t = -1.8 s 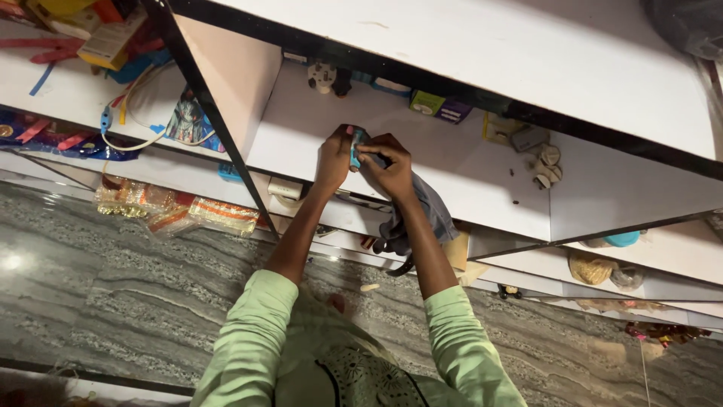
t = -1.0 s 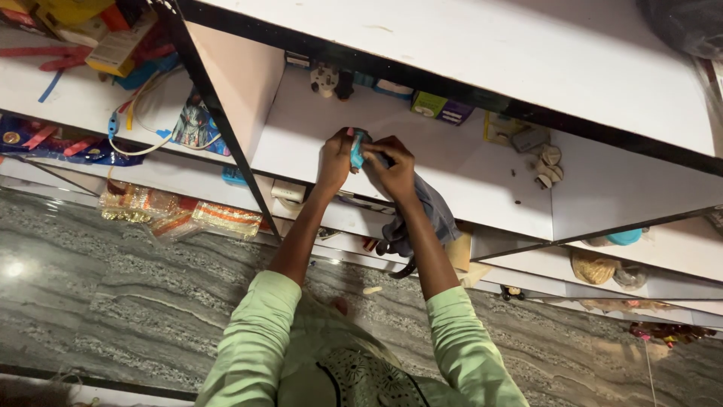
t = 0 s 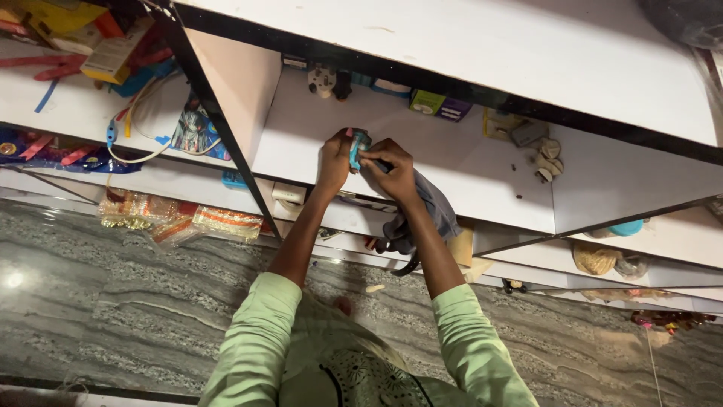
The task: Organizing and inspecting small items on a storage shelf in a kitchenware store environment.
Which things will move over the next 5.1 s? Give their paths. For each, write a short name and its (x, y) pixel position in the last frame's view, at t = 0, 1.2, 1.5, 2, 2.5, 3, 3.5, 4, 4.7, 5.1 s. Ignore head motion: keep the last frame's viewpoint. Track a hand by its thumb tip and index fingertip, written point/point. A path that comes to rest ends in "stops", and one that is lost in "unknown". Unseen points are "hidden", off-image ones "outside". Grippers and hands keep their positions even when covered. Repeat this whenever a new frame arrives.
left hand: (349, 130)/(363, 134) (352, 130)/(363, 134) (353, 129)/(367, 132) (344, 126)/(362, 128) (353, 129)/(366, 135) (362, 135)/(366, 127) (367, 147)/(365, 128) (348, 127)/(365, 127) (350, 129)/(363, 124) (366, 141)/(364, 122)
right hand: (363, 159)/(363, 149) (358, 164)/(359, 153) (369, 147)/(374, 137) (358, 162)/(359, 151) (367, 151)/(370, 142) (378, 144)/(380, 132) (374, 147)/(378, 136) (368, 150)/(371, 140) (364, 157)/(365, 151) (359, 169)/(359, 159)

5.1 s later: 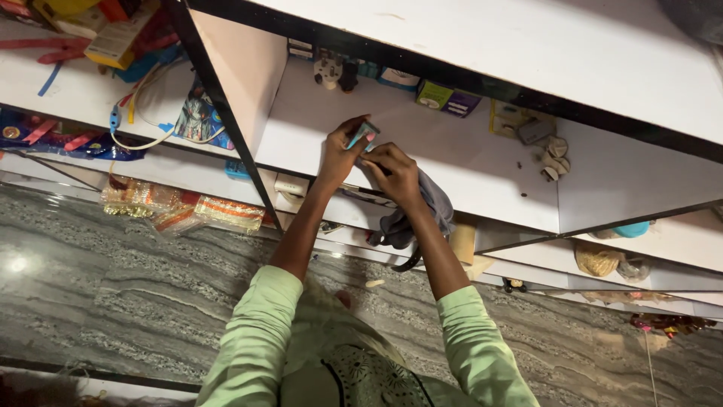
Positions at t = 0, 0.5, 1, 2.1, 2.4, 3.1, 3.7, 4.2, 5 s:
left hand: (372, 136)/(370, 117) (360, 122)/(375, 124) (376, 144)/(369, 111) (377, 143)/(380, 123) (362, 124)/(356, 104) (363, 122)/(360, 116) (366, 123)/(364, 118) (372, 126)/(365, 111) (368, 125)/(380, 126)
right hand: (364, 164)/(364, 154) (374, 151)/(375, 142) (386, 143)/(390, 134) (386, 142)/(391, 136) (387, 144)/(391, 138) (372, 154)/(375, 145) (379, 150)/(382, 141) (371, 154)/(373, 146) (384, 146)/(387, 138)

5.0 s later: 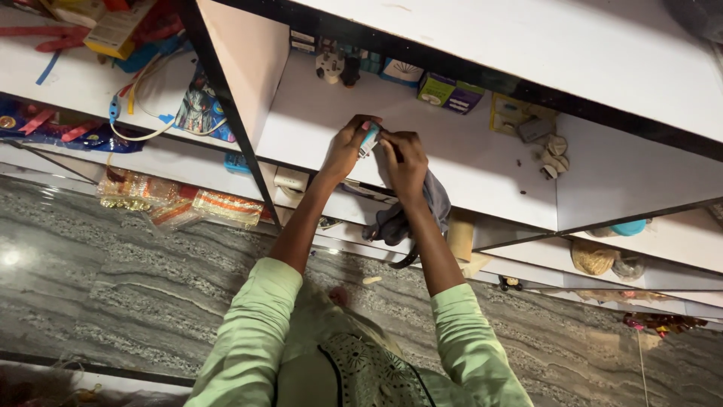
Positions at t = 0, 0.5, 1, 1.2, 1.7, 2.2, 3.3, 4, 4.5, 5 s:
left hand: (368, 121)/(379, 122) (371, 125)/(379, 122) (370, 130)/(371, 116) (364, 123)/(374, 120) (367, 128)/(379, 123) (381, 144)/(376, 111) (385, 144)/(383, 115) (375, 149)/(376, 104) (369, 150)/(373, 108) (374, 150)/(377, 111)
right hand: (383, 142)/(387, 134) (372, 157)/(369, 150) (376, 150)/(376, 143) (371, 160)/(368, 152) (380, 143)/(383, 136) (394, 136)/(397, 127) (388, 141)/(393, 132) (382, 140)/(386, 134) (372, 146)/(374, 135) (386, 134)/(388, 126)

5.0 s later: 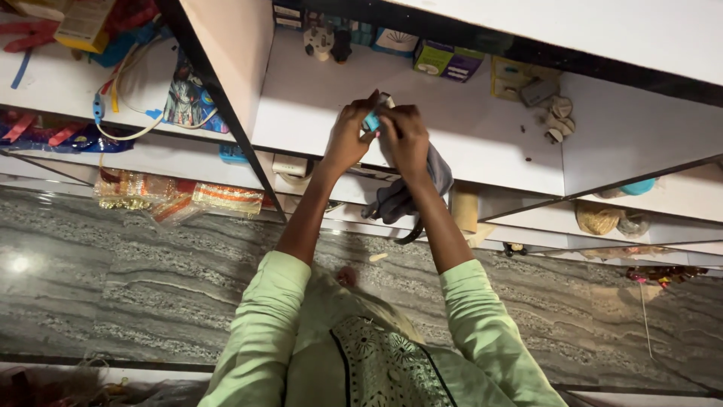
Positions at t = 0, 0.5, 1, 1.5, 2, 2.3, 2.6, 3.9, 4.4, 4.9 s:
left hand: (377, 133)/(377, 92) (371, 127)/(375, 87) (372, 123)/(377, 95) (365, 124)/(380, 95) (375, 120)/(378, 98) (379, 120)/(374, 95) (383, 121)/(381, 99) (373, 126)/(386, 103) (389, 124)/(381, 87) (384, 134)/(386, 89)
right hand: (388, 115)/(390, 106) (371, 125)/(373, 115) (386, 115)/(385, 105) (383, 115)/(383, 107) (387, 115)/(389, 104) (385, 116)/(386, 105) (389, 116)/(389, 106) (391, 118)/(395, 108) (398, 114)/(399, 104) (382, 130)/(378, 120)

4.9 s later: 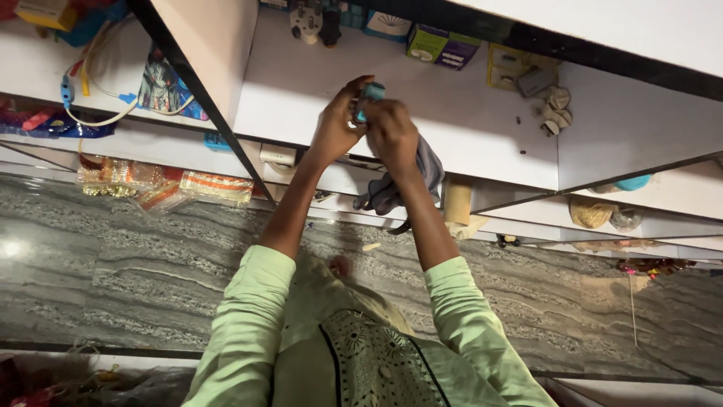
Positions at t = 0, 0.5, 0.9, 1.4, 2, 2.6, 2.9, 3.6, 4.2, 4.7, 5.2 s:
small turquoise box: (368, 101) (364, 98) (360, 97) (363, 100) (358, 95) (356, 101) (359, 102) (355, 105) (351, 110) stops
left hand: (369, 124)/(370, 76) (367, 119)/(363, 72) (369, 117)/(359, 75) (361, 119)/(364, 80) (358, 95)/(362, 76) (368, 101)/(358, 81) (359, 94)/(364, 93) (368, 100)/(371, 99) (348, 85)/(362, 92) (351, 89)/(359, 104) (350, 90)/(361, 101)

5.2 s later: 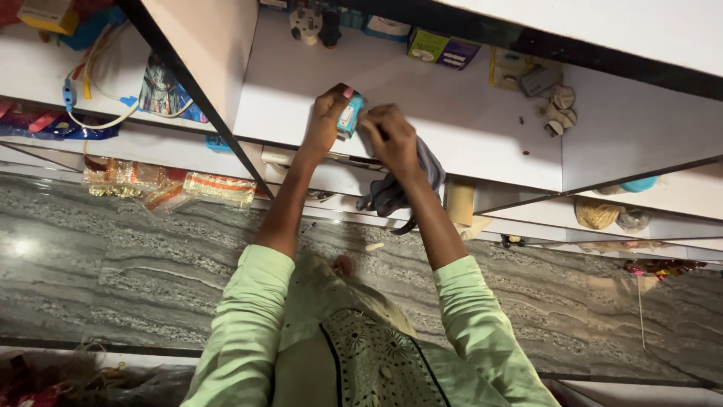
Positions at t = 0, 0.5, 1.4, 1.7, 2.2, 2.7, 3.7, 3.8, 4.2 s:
small turquoise box: (349, 115) (351, 114) (359, 110) (349, 101) (349, 102) (350, 99) (354, 107) stops
left hand: (349, 90)/(361, 102) (351, 89)/(358, 104) (349, 89)/(367, 100) (340, 83)/(346, 81) (345, 85)/(341, 85) (350, 84)/(345, 85) (355, 88)/(367, 83) (355, 90)/(364, 85) (370, 121)/(370, 93)
right hand: (367, 116)/(372, 110) (365, 119)/(369, 114) (357, 130)/(358, 123) (369, 118)/(373, 112) (367, 127)/(367, 119) (361, 128)/(360, 122) (370, 116)/(371, 108) (370, 119)/(370, 109) (371, 113)/(374, 104)

